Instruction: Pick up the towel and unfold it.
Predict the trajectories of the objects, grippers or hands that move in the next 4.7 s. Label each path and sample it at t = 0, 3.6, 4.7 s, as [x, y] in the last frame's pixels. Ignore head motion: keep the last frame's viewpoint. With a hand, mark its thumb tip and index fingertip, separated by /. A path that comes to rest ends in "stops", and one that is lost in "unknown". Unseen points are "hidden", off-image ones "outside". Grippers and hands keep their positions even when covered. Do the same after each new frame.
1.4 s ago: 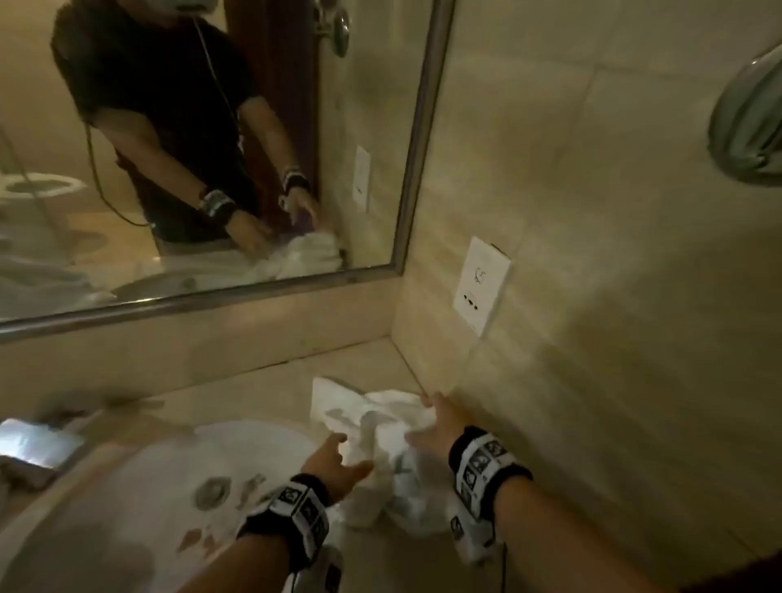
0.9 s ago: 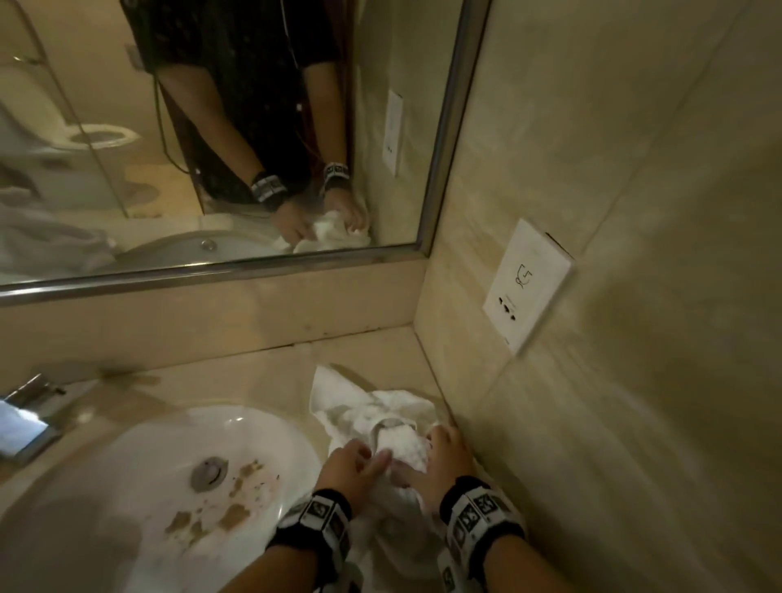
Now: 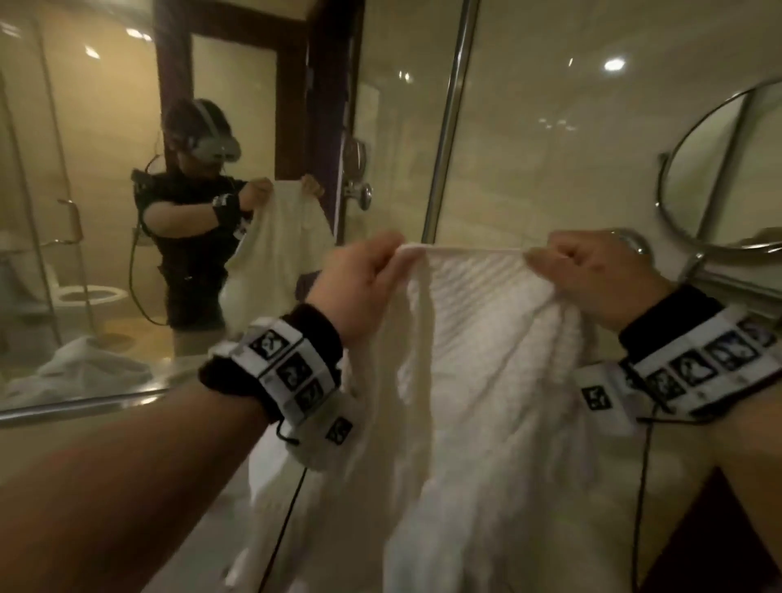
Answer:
white waffle-textured towel: [446, 422] hidden [407, 287]

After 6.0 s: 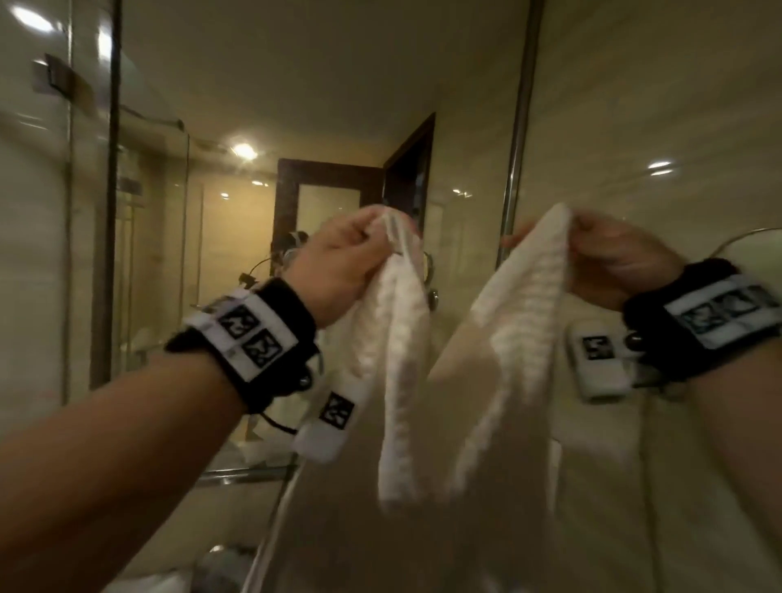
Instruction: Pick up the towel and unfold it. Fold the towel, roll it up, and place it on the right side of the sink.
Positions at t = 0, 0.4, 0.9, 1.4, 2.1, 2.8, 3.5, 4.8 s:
white waffle-textured towel: [446, 452] [519, 437] [481, 456] [426, 463] [395, 481] [429, 532] [536, 527] outside
left hand: [400, 245]/[420, 250] [329, 262]/[352, 258] [432, 306]/[454, 311] [434, 279]/[442, 293] [341, 310]/[350, 320] [344, 355]/[350, 372] [453, 351]/[462, 360] [400, 563]/[369, 551]
right hand: [544, 233]/[516, 231] [566, 182]/[542, 166] [432, 303]/[428, 296] [445, 457]/[432, 391] [510, 413]/[509, 417] [531, 387]/[554, 395] [637, 353]/[661, 357] [463, 529]/[473, 515]

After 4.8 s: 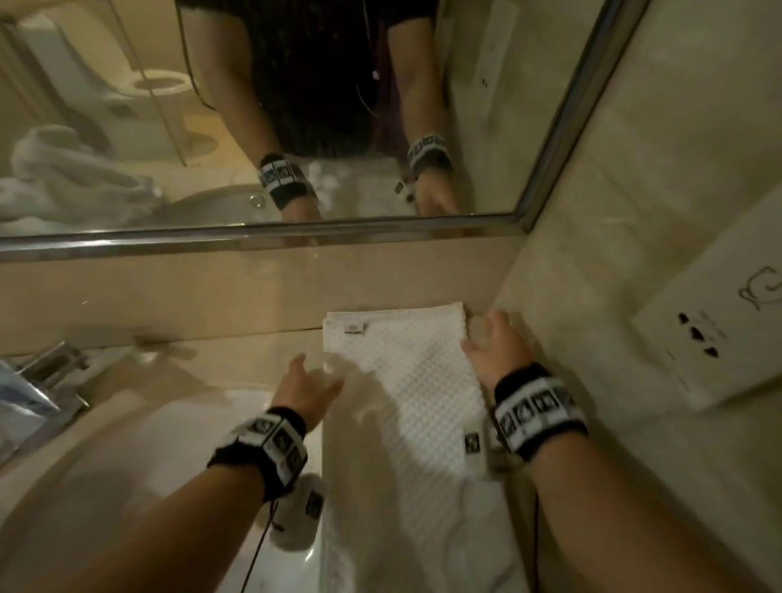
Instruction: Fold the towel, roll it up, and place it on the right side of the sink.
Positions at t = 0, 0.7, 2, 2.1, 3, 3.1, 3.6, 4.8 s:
white waffle-textured towel: [409, 459] [423, 474] outside outside outside outside outside outside
left hand: [347, 378]/[308, 351] [365, 392]/[368, 390] outside outside outside outside outside outside
right hand: [464, 341]/[487, 317] [501, 382]/[498, 391] outside outside outside outside outside outside

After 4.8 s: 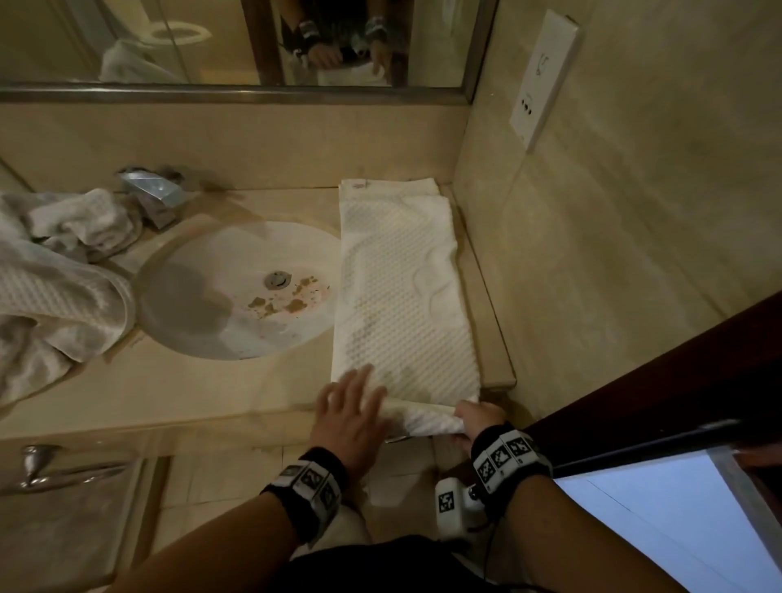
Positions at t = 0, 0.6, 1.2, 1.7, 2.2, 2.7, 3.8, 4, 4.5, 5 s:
white waffle-textured towel: [401, 308] [397, 301] [399, 295] [398, 279] [397, 276] [401, 281] [399, 263] [405, 271] [402, 283] [407, 291]
left hand: [388, 428]/[381, 394] [386, 392]/[391, 377] [369, 437]/[379, 396] [378, 352]/[371, 342] [377, 375]/[370, 346] [368, 337]/[370, 322] [381, 347]/[406, 295] [382, 341]/[403, 301] [377, 347]/[397, 300] [375, 340]/[394, 295]
right hand: [454, 411]/[456, 409] [423, 425]/[421, 383] [446, 372]/[428, 359] [437, 366]/[426, 341] [428, 365]/[438, 323] [431, 344]/[434, 325] [418, 339]/[417, 306] [407, 335]/[416, 310] [405, 335]/[411, 314] [416, 351]/[415, 308]

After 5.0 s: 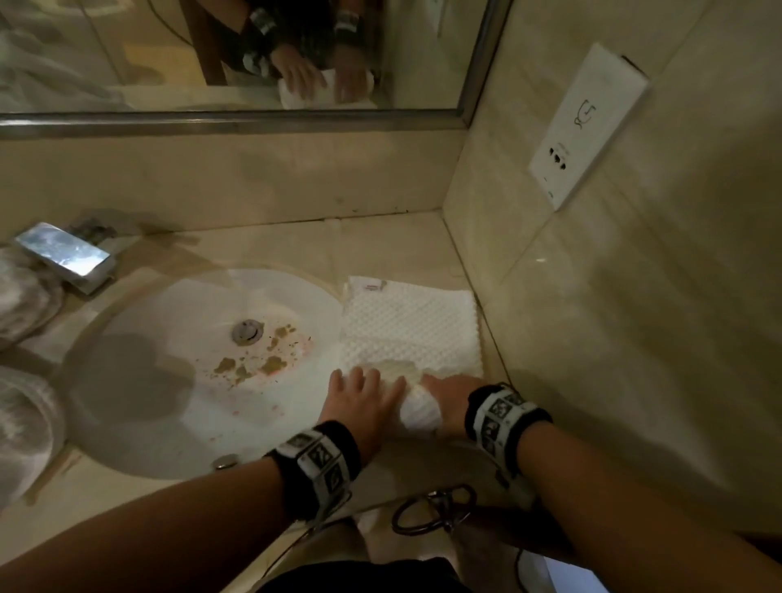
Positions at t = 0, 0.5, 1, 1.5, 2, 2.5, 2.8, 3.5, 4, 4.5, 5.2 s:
white waffle-textured towel: [412, 364] [416, 372] [417, 390] [417, 414] [420, 430] [418, 439] [418, 419] [416, 338] [429, 285] [457, 279] [452, 261]
left hand: [382, 435]/[399, 374] [386, 434]/[403, 370] [384, 432]/[401, 372] [379, 455]/[401, 387] [404, 446]/[399, 368] [427, 398]/[385, 379] [454, 392]/[402, 356] [400, 271]/[401, 277] [414, 205]/[397, 217] [444, 213]/[406, 215] [437, 239]/[418, 225]
right hand: [429, 438]/[419, 377] [428, 438]/[421, 373] [431, 434]/[425, 372] [429, 455]/[421, 395] [437, 484]/[442, 417] [424, 514]/[436, 447] [472, 560]/[467, 463] [445, 399]/[462, 370] [427, 281]/[454, 276] [438, 265]/[474, 271] [437, 272]/[453, 249]

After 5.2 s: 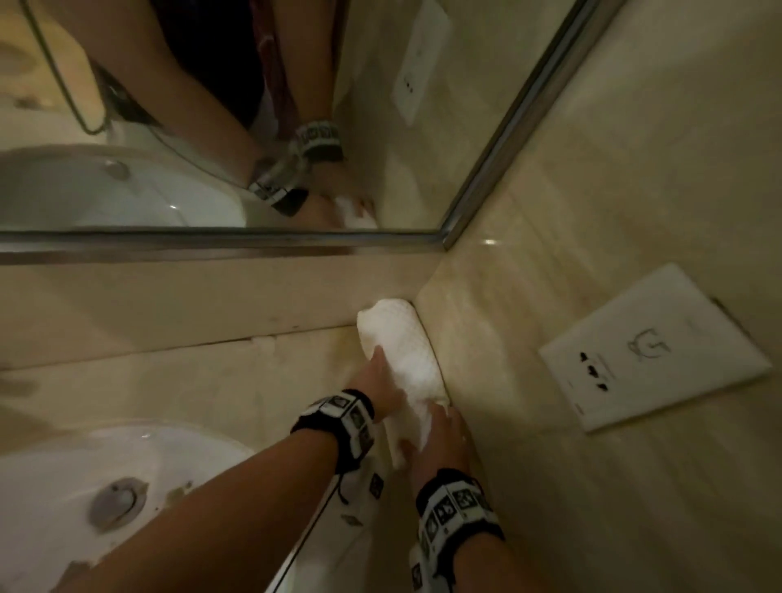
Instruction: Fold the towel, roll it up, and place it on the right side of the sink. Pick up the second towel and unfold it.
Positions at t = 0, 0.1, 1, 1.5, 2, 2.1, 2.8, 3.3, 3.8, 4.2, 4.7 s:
white waffle-textured towel: [408, 369] [407, 364] [396, 308] stops
left hand: [405, 385]/[378, 353] [398, 396]/[382, 388] unknown
right hand: [407, 436]/[426, 398] [411, 443]/[429, 404] outside outside unknown

